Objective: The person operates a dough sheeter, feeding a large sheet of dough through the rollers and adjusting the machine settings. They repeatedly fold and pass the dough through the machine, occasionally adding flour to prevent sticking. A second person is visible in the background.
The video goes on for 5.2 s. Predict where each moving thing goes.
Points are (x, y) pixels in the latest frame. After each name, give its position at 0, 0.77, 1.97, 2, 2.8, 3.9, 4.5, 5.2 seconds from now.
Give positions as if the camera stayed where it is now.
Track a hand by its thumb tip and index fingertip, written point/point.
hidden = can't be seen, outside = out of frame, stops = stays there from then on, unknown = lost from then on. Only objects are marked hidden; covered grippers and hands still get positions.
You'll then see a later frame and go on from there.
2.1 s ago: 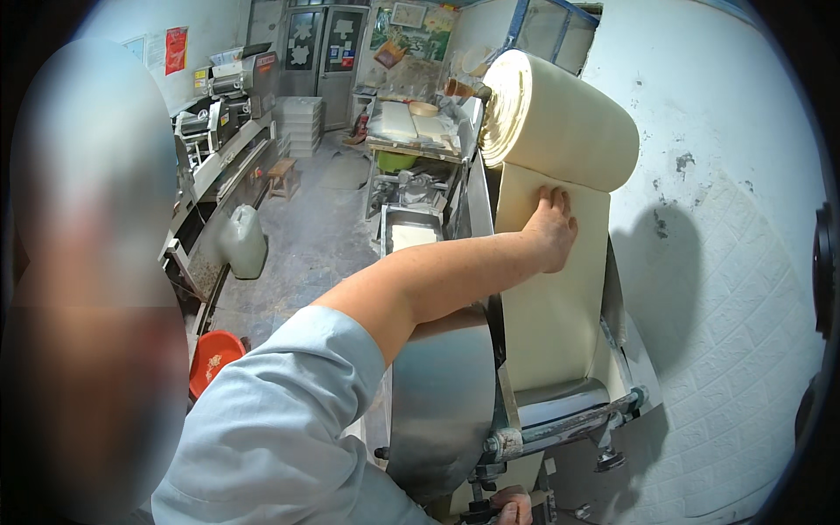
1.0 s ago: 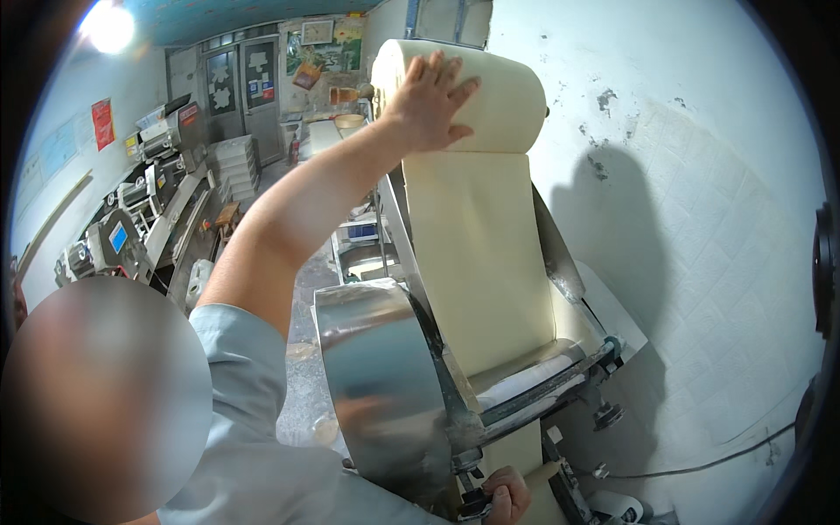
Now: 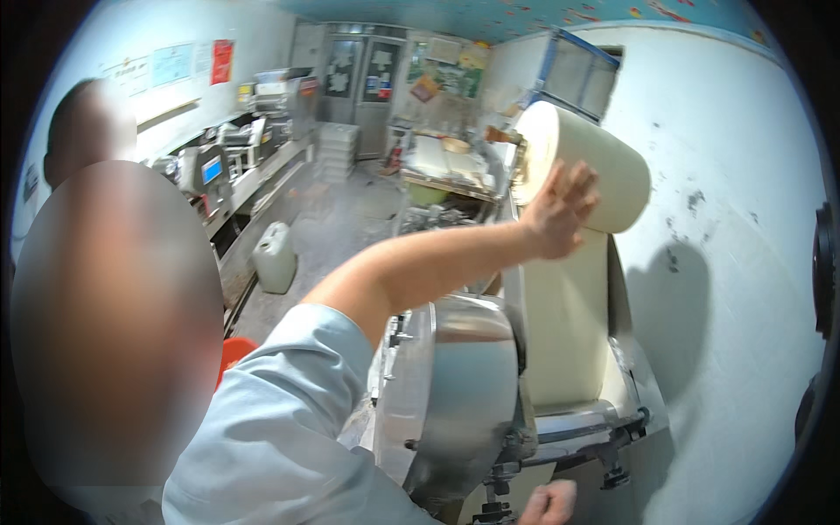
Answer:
large roll of dough sheet: (583, 168) (573, 166) (568, 166) stops
left hand: (584, 241)/(598, 195) (544, 248)/(527, 201) (552, 252)/(535, 197) (553, 253)/(537, 197) (553, 252)/(543, 198) (549, 253)/(549, 203) (545, 258)/(542, 213) (550, 252)/(549, 206)
right hand: (543, 490)/(544, 487) (564, 193)/(589, 168) (558, 172)/(580, 140) (560, 170)/(581, 138) (563, 159)/(583, 130) (569, 128)/(579, 105) unknown

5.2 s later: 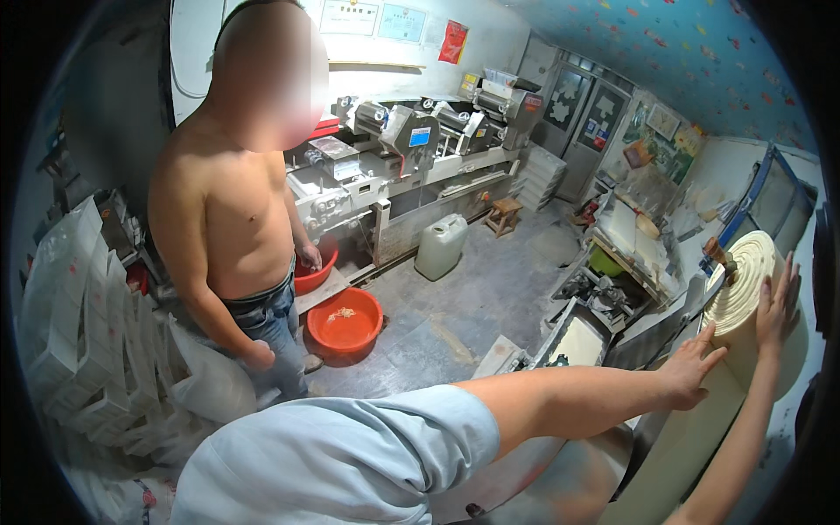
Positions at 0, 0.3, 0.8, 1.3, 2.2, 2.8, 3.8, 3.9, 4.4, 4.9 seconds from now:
large roll of dough sheet: (756, 310) (756, 313) (756, 292) (763, 305) (755, 305) (752, 302) (751, 300) (755, 290) (764, 316) (761, 307)
left hand: (698, 395)/(721, 348) (697, 395)/(718, 345) (693, 400)/(720, 339) (701, 398)/(732, 346) (697, 407)/(731, 364) (698, 402)/(728, 359) (680, 402)/(711, 385) (684, 397)/(711, 378) (703, 383)/(727, 338) (691, 404)/(700, 377)
right hand: (773, 279)/(790, 257) (747, 348)/(775, 327) (793, 265)/(807, 251) (773, 278)/(790, 263) (761, 294)/(784, 277) (764, 288)/(789, 273) (753, 292)/(780, 268) (760, 271)/(778, 249) (750, 313)/(776, 289) (760, 282)/(779, 260)

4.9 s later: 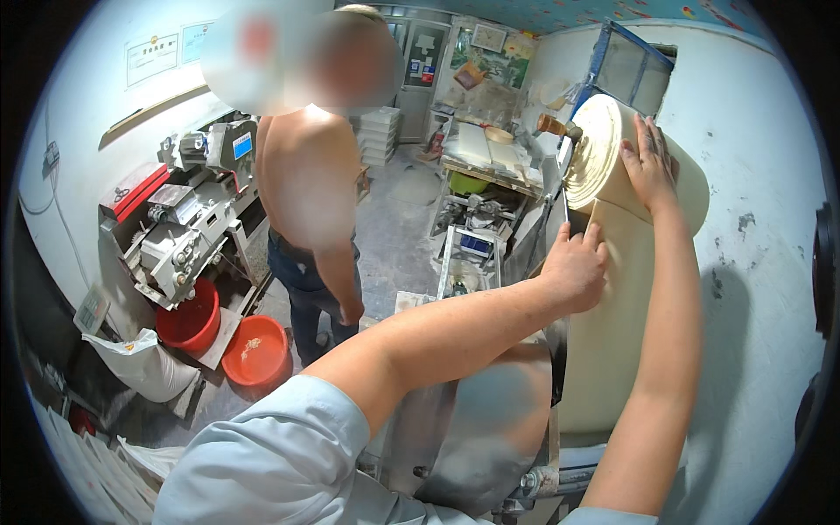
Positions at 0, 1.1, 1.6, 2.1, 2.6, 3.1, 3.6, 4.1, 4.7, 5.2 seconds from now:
large roll of dough sheet: (633, 163) (633, 167) (637, 173) (652, 192) (651, 181) (650, 184) (646, 187) (652, 193) (655, 187) (661, 182)
left hand: (598, 279)/(594, 250) (612, 295)/(619, 241) (625, 233)/(646, 200) (643, 201)/(660, 154) (654, 145)/(647, 107) (655, 146)/(648, 108) (653, 144)/(648, 108) (639, 163)/(661, 128) (640, 179)/(662, 140) (663, 150)/(655, 103)
right hand: (621, 141)/(638, 115) (615, 127)/(635, 107) (644, 107)/(633, 100) (621, 418)/(635, 391) (613, 408)/(636, 380) (593, 415)/(619, 385) stops

